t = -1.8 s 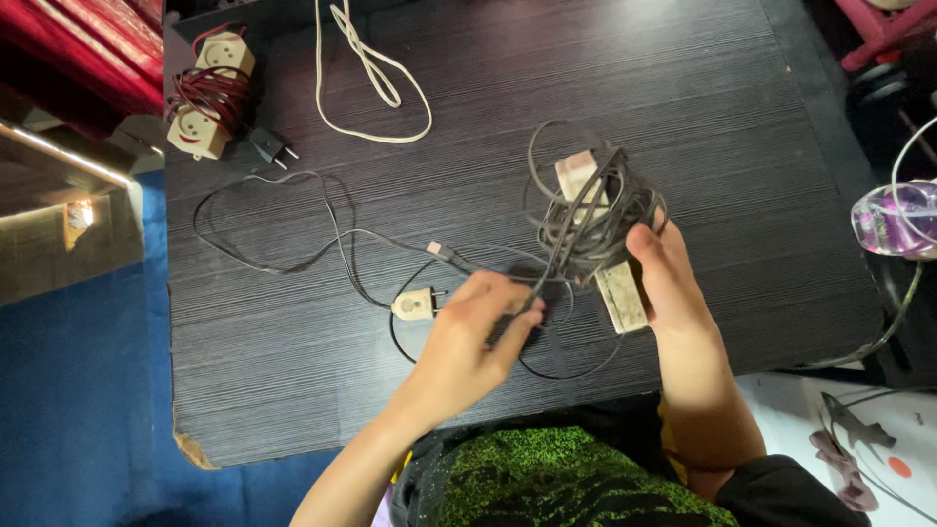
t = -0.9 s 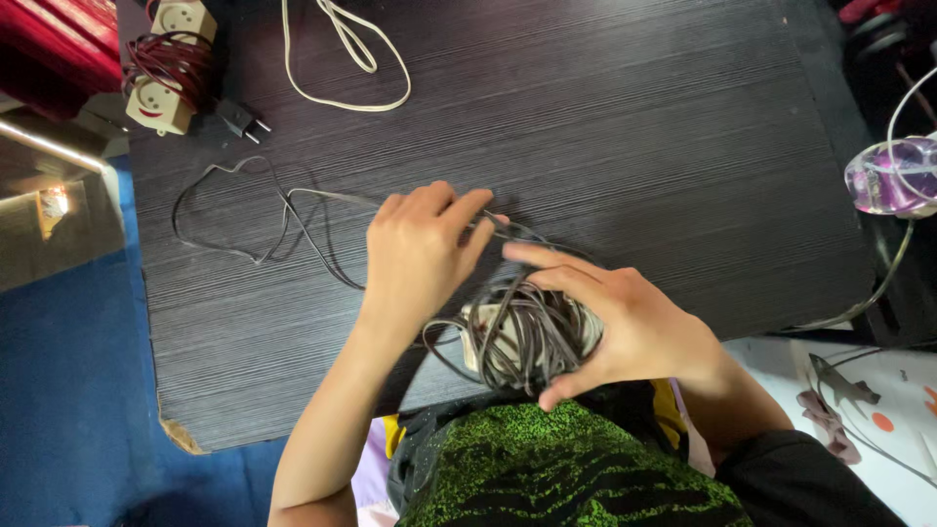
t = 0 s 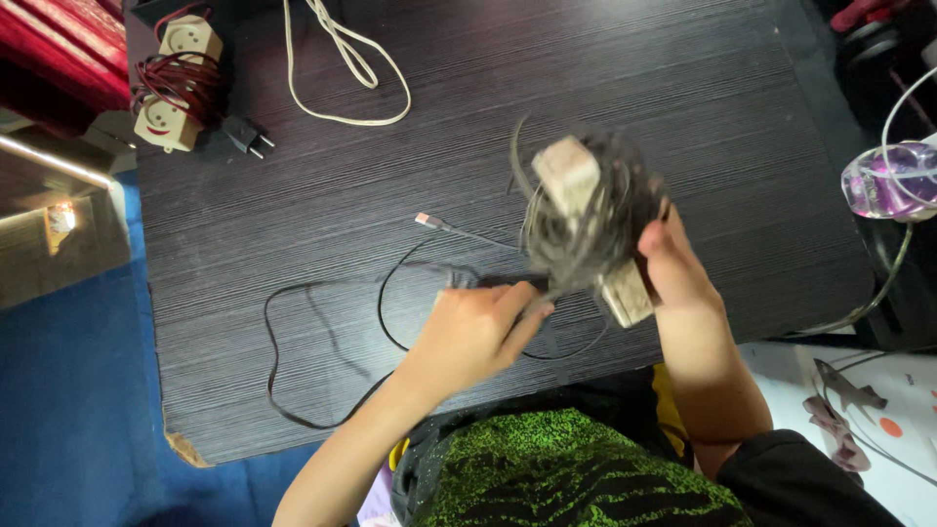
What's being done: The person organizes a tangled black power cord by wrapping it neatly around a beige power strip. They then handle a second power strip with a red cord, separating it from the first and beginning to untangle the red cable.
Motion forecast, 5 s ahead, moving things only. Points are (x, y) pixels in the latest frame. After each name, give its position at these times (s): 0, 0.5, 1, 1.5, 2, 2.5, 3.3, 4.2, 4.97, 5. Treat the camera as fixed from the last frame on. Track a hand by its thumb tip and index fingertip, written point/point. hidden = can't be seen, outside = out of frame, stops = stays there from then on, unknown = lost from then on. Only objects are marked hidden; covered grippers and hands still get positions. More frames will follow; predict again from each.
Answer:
beige power strip with black cord: (591, 222) (553, 372) (528, 260) (561, 204) (579, 235) (528, 359) (599, 220) (564, 318) (505, 272) (502, 270)
left hand: (544, 317)/(529, 303) (502, 247)/(487, 249) (497, 250)/(474, 255) (501, 295)/(504, 262) (514, 282)/(515, 266) (463, 228)/(442, 243) (539, 305)/(520, 302) (527, 304)/(518, 220) (535, 298)/(465, 236) (531, 294)/(462, 234)
right hand: (649, 232)/(590, 181) (614, 440)/(529, 331) (505, 316)/(545, 230) (535, 257)/(596, 182) (648, 228)/(562, 209) (555, 428)/(521, 306) (639, 246)/(601, 187) (646, 306)/(538, 272) (558, 259)/(534, 233) (554, 260)/(531, 233)

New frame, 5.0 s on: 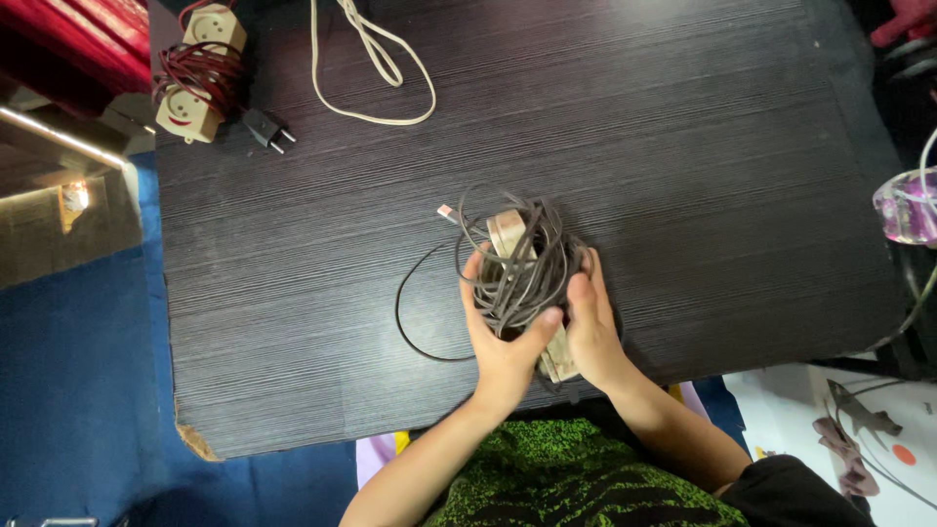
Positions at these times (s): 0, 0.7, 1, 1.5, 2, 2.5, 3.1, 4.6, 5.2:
beige power strip with black cord: (527, 284) (264, 50) (273, 44) (272, 78) (272, 78) (272, 78) (256, 65) (497, 242) (548, 257)
beige power strip with red cord: (199, 73) (199, 73) (199, 73) (199, 73) (199, 73) (211, 86) (196, 89) (410, 207) (474, 248)
thin black USB cable: (425, 353) (425, 353) (425, 353) (425, 353) (468, 319) (474, 357) stops
left hand: (555, 309)/(486, 243) (305, 70)/(222, 53) (309, 65)/(220, 49) (291, 81)/(184, 12) (260, 87)/(189, 52) (188, 58)/(126, 34) (217, 96)/(149, 63) (492, 270)/(445, 237) (556, 277)/(513, 270)
right hand: (579, 275)/(555, 245) (561, 290)/(556, 276) (560, 288)/(554, 280) (589, 287)/(590, 270) (541, 303)/(528, 266) (366, 247)/(344, 196) (241, 114)/(262, 12) (508, 254)/(504, 192) (564, 294)/(579, 234)

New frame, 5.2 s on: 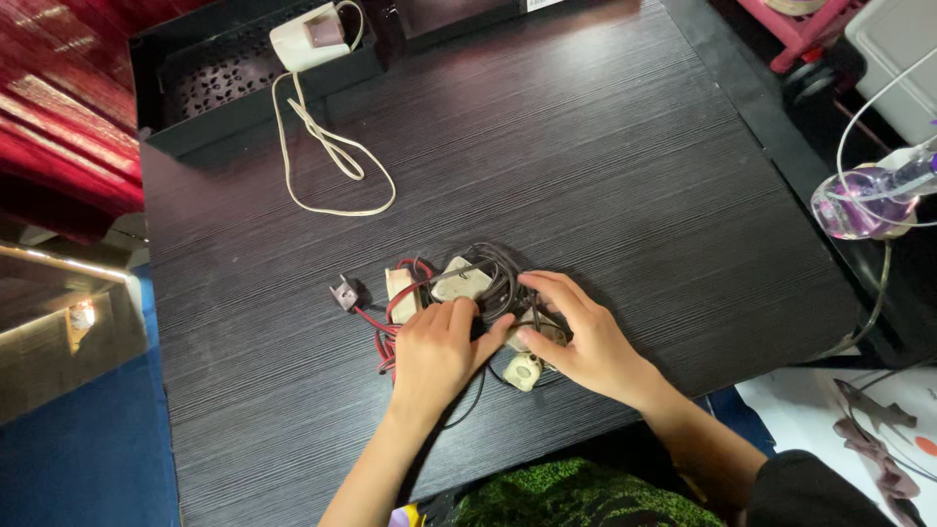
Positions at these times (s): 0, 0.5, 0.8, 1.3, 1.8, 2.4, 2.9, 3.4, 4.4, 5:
beige power strip with black cord: (495, 305) (495, 304) (495, 304) (497, 312) (505, 319) (507, 311) (521, 309) (550, 296) (634, 275) (562, 280)
left hand: (509, 320)/(467, 321) (464, 326)/(438, 280) (474, 324)/(445, 273) (467, 347)/(487, 284) (465, 331)/(512, 292) (473, 346)/(459, 267) (502, 359)/(492, 284) (492, 364)/(469, 283) (494, 343)/(468, 269) (443, 307)/(439, 262)
right hand: (519, 335)/(522, 277) (537, 328)/(539, 288) (522, 350)/(531, 289) (535, 357)/(522, 287) (521, 334)/(520, 267) (548, 376)/(554, 283) (542, 319)/(559, 275) (590, 284)/(598, 252) (708, 238)/(702, 223) (630, 254)/(623, 241)

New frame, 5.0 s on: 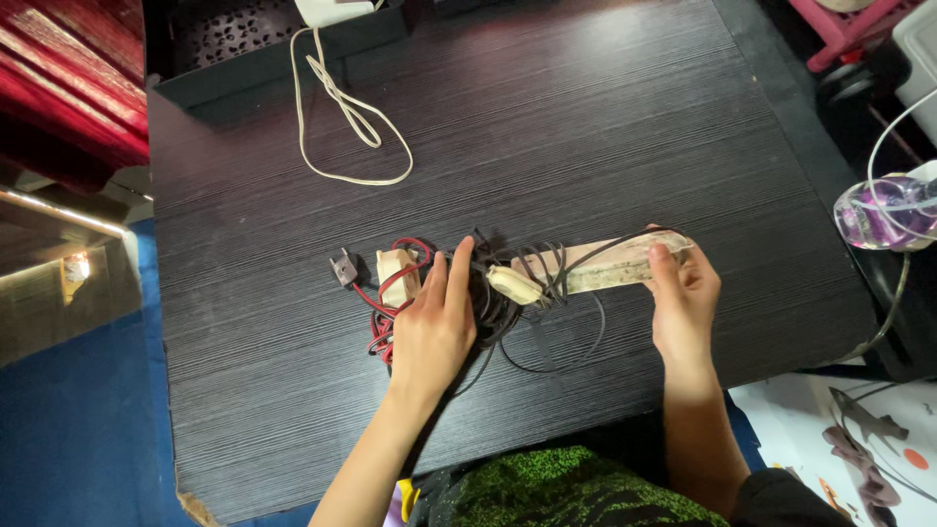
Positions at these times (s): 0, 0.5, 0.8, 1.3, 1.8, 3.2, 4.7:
beige power strip with black cord: (589, 268) (587, 272) (575, 271) (570, 261) stops
beige power strip with red cord: (397, 302) (397, 302) (403, 314) (414, 333) (432, 351) (655, 263) (534, 316)
left hand: (463, 286)/(464, 239) (498, 311)/(460, 245) (475, 339)/(418, 261) (441, 321)/(409, 285) (441, 320)/(415, 291) (381, 338)/(338, 284) (386, 299)/(377, 281)
right hand: (659, 247)/(652, 234) (651, 267)/(659, 233) (635, 268)/(649, 229) (586, 311)/(607, 286) (467, 410)/(468, 364) (766, 234)/(707, 223) (561, 324)/(585, 259)

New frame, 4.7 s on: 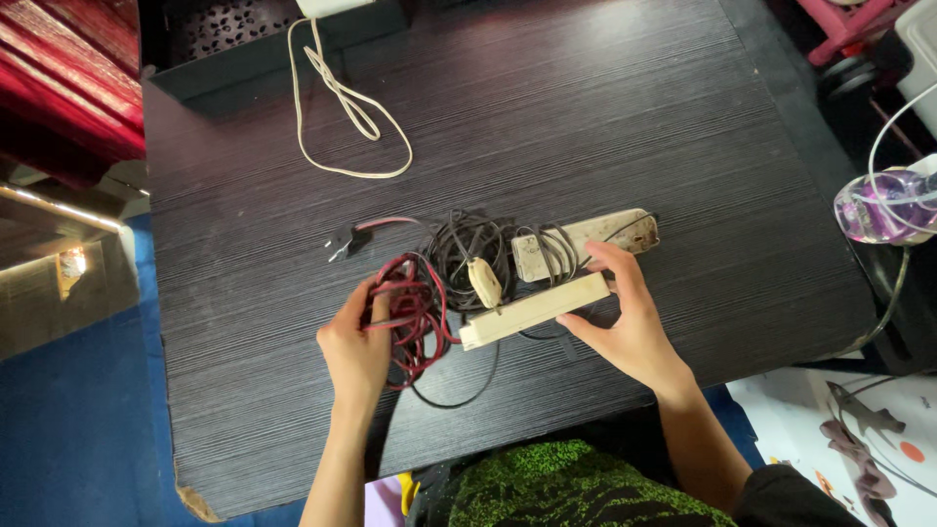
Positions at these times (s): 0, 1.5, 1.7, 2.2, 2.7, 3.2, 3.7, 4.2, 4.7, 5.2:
beige power strip with black cord: (574, 246) (574, 246) (574, 246) (558, 245) (558, 253) (536, 249) (524, 249) (470, 236) (463, 239) (467, 245)
left hand: (385, 294)/(376, 276) (443, 312)/(429, 234) (474, 311)/(451, 210) (434, 281)/(422, 255) (499, 309)/(460, 251) (369, 259)/(351, 226) (340, 255)/(324, 226) (293, 256)/(283, 228) (392, 296)/(345, 262) (446, 325)/(414, 279)
right hand: (561, 320)/(585, 254) (614, 269)/(620, 254) (527, 335)/(533, 292) (514, 356)/(531, 277) (547, 303)/(556, 253) (595, 283)/(576, 259) (618, 289)/(624, 262) (722, 243)/(721, 240) (608, 270)/(597, 258) (520, 301)/(519, 277)

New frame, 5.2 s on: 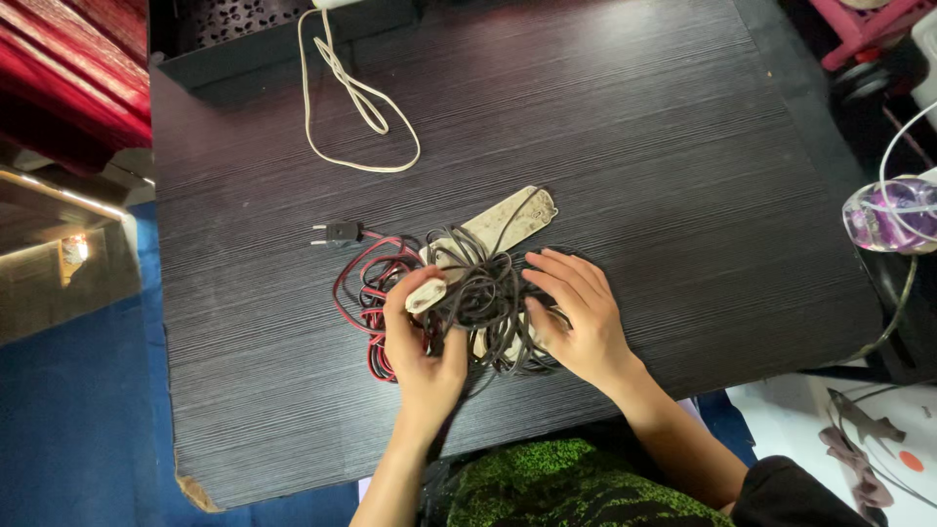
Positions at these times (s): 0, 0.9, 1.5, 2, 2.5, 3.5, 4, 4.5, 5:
beige power strip with black cord: (486, 237) (480, 236) (476, 235) (473, 234) (475, 230) (481, 227) (493, 208) (496, 196) (496, 196)
beige power strip with red cord: (520, 340) (520, 340) (520, 340) (520, 340) (520, 340) (520, 340) (520, 340) (520, 340) (523, 320)
left hand: (453, 320)/(424, 273) (471, 337)/(425, 296) (460, 318)/(430, 289) (364, 291)/(341, 283) (331, 291)/(302, 283) (389, 306)/(332, 274) (432, 303)/(368, 260) (434, 341)/(350, 261) (368, 314)/(370, 331)
right hand: (528, 298)/(528, 274) (540, 299)/(537, 289) (512, 312)/(527, 296) (603, 240)/(615, 235) (637, 225)/(651, 224) (627, 243)/(615, 225) (595, 244)/(590, 233) (667, 235)/(661, 214) (539, 292)/(587, 201)

